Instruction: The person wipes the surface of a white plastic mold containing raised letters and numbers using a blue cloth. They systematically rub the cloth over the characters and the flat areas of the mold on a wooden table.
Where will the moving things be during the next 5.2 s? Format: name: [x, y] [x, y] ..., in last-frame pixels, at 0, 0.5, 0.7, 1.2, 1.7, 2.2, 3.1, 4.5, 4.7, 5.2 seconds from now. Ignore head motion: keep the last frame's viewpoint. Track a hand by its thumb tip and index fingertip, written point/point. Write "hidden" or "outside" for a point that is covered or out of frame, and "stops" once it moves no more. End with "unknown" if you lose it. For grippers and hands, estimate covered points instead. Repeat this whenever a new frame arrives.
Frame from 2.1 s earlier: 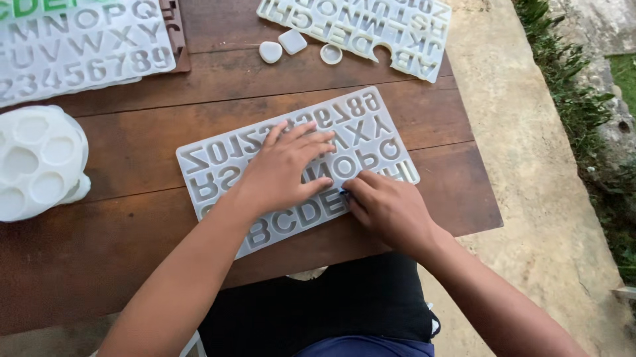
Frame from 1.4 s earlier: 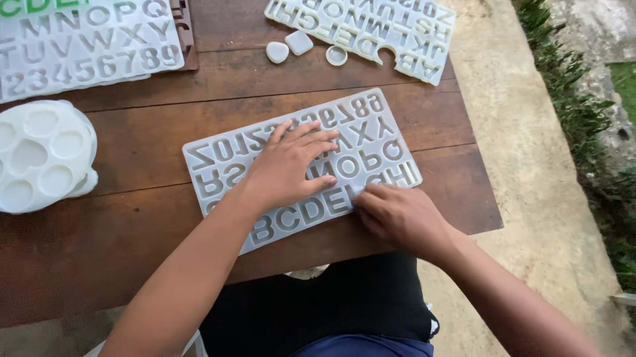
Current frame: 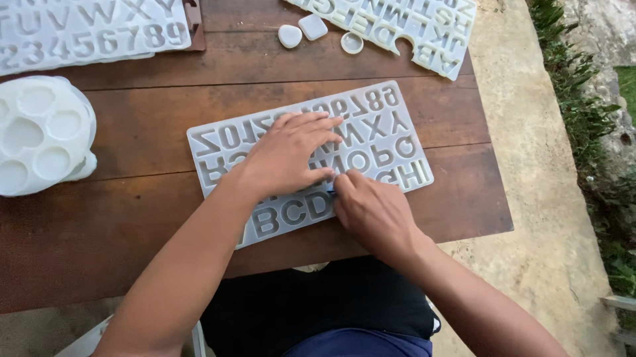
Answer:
small blue cloth: [333, 191] [348, 196] [334, 207] [353, 206] [344, 205] [330, 204] [305, 202] [291, 221] [301, 218] [261, 215]
left hand: [336, 174]/[338, 140] [336, 174]/[337, 144] [337, 174]/[338, 144] [333, 175]/[337, 144] [334, 174]/[340, 143] [321, 163]/[329, 140] [322, 162]/[330, 138] [307, 140]/[325, 133] [308, 139]/[326, 133] [300, 115]/[314, 100]
right hand: [337, 201]/[344, 192] [352, 205]/[357, 196] [336, 212]/[346, 208] [354, 217]/[369, 211] [339, 212]/[345, 200] [317, 203]/[319, 200] [310, 207]/[318, 202] [303, 244]/[301, 233] [315, 233]/[309, 226] [263, 220]/[275, 216]

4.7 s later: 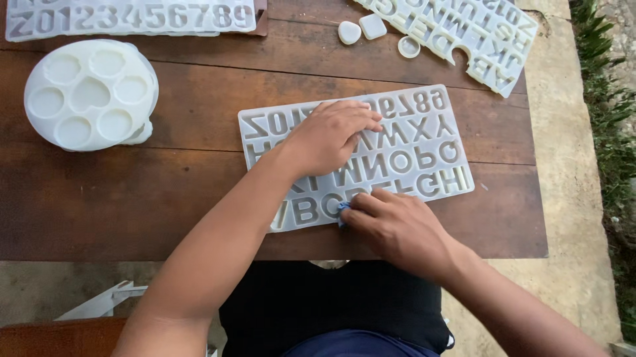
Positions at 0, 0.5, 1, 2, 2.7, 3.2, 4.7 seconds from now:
white alphabet and number mold: [357, 156] [357, 156] [357, 156] [357, 156] [357, 156] [362, 144] [368, 140]
small blue cloth: [343, 210] [306, 202] [294, 213] [300, 214] [329, 210] [300, 205] [278, 215]
left hand: [358, 134]/[376, 131] [363, 109]/[377, 95] [365, 115]/[376, 111] [365, 120]/[377, 115] [327, 72]/[339, 56] [336, 116]/[333, 98] [339, 114]/[334, 96]
right hand: [356, 227]/[350, 219] [308, 207]/[319, 204] [305, 233]/[306, 232] [307, 220]/[313, 220] [327, 212]/[329, 201] [306, 209]/[302, 200] [286, 216]/[297, 219]

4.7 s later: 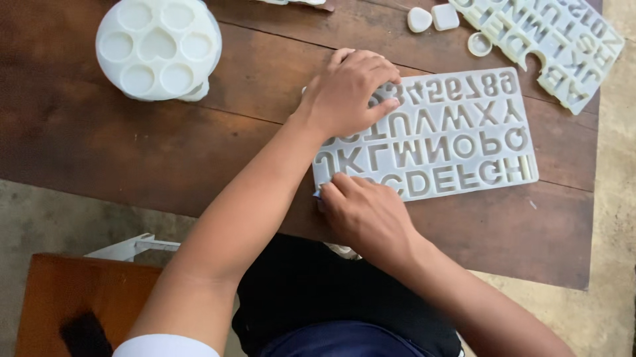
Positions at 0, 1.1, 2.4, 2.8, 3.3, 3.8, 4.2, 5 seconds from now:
white alphabet and number mold: [419, 136] [410, 121] [416, 154] [459, 171] stops
small blue cloth: [319, 195] [558, 117] [599, 138] [380, 103] [357, 113] [373, 100] [382, 97] [378, 114]
left hand: [397, 103]/[396, 85] [433, 100]/[413, 70] [342, 145]/[307, 103] [380, 171]/[359, 139] [378, 172]/[357, 141] [383, 171]/[361, 140] [382, 169]/[364, 137] [389, 166]/[379, 119]
right hand: [326, 198]/[337, 203] [552, 122]/[558, 123] [586, 149]/[609, 118] [374, 115]/[375, 90] [364, 117]/[372, 109] [374, 115]/[379, 105] [385, 108]/[395, 97] [381, 119]/[390, 114]

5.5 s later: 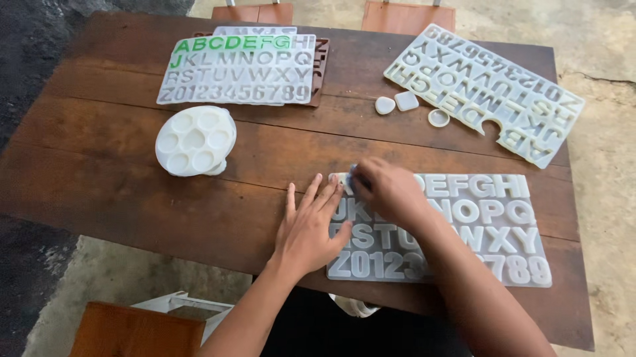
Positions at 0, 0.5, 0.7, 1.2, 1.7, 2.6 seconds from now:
small blue cloth: [358, 177] [377, 175] [374, 177] [370, 166] [374, 167] [394, 186]
left hand: [349, 224]/[341, 186] [353, 206]/[344, 185] [358, 187]/[354, 170] [361, 166]/[352, 153] [358, 168]/[352, 152] [359, 171]/[356, 151]
right hand: [355, 185]/[359, 177] [379, 182]/[378, 173] [373, 185]/[376, 171] [366, 169]/[373, 161] [373, 175]/[380, 168] [385, 191]/[389, 186]

